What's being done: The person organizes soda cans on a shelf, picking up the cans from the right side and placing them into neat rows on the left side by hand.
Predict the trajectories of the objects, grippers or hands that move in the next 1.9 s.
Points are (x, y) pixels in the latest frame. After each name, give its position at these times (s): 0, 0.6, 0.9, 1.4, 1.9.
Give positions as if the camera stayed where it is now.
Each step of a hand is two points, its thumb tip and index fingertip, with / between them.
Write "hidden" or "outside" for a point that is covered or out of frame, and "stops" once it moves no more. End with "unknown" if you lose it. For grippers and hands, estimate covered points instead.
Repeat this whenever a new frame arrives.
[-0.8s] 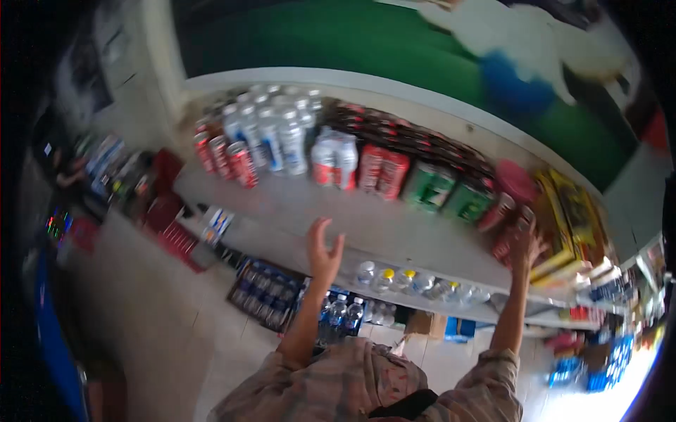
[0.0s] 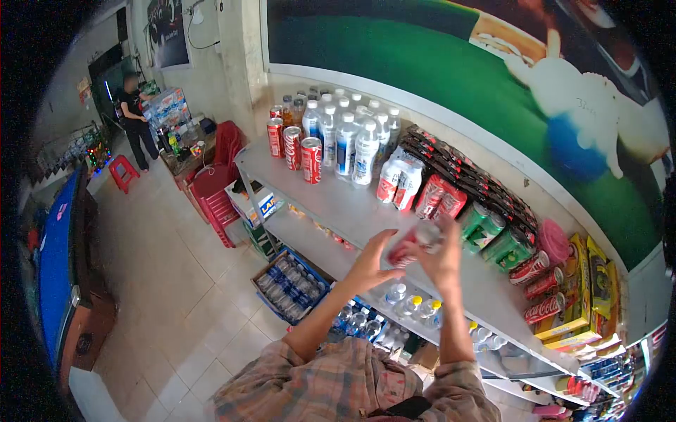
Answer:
red Coca-Cola can: (414, 244) (334, 167) (334, 170) stops
red Coca-Cola can: (545, 308) (545, 308) (554, 305) (545, 308) (415, 213)
left hand: (400, 268)/(394, 232) (345, 182)/(327, 164) (344, 177)/(326, 160) (338, 190)/(323, 175) (341, 191)/(321, 175)
right hand: (412, 244)/(443, 216) (437, 247)/(449, 238) (537, 309)/(548, 312) (534, 305)/(543, 314) (393, 230)/(411, 215)

